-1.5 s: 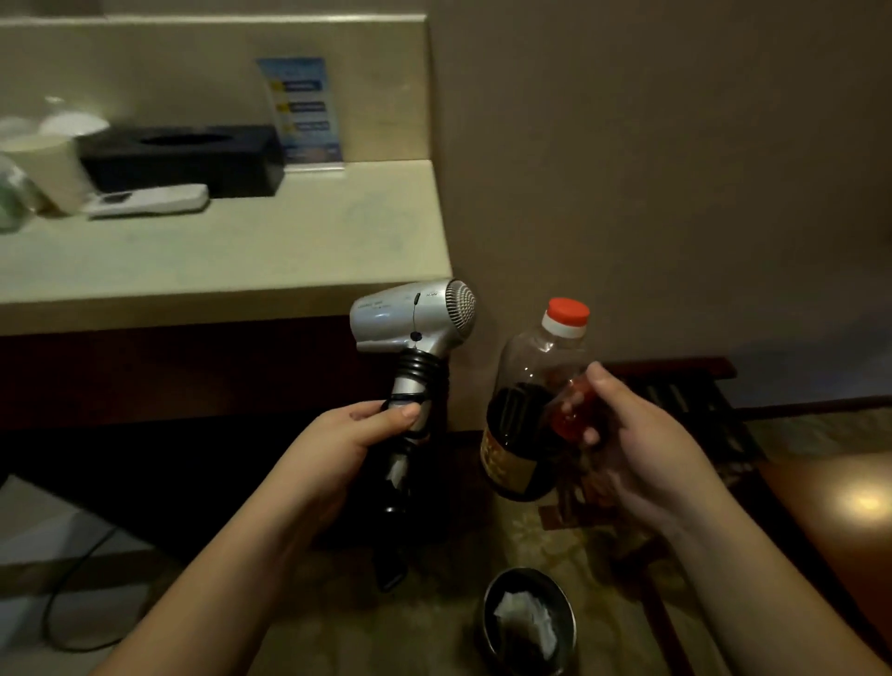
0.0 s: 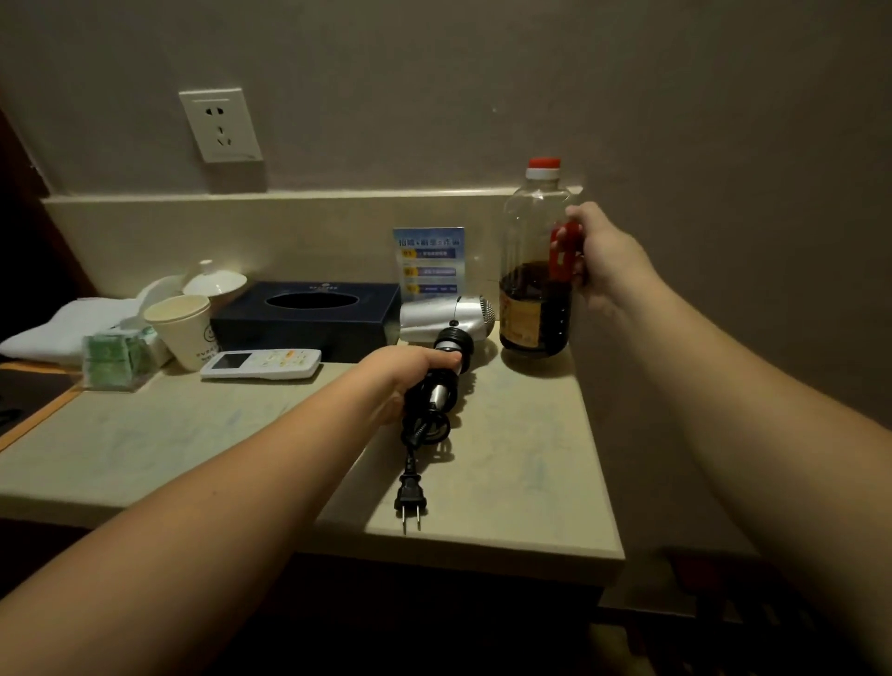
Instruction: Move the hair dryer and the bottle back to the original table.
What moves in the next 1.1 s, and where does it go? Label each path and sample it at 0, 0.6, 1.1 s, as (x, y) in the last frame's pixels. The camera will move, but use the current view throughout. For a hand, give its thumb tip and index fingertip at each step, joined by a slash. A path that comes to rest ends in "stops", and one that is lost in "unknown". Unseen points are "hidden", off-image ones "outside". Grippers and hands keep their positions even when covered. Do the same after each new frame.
red-capped bottle of dark liquid: (538, 265) (518, 268) (520, 269)
left hand: (467, 362)/(451, 372) (456, 362)/(435, 366) (459, 362)/(434, 366)
right hand: (566, 208)/(554, 225) (540, 219)/(525, 234) (545, 217)/(534, 238)

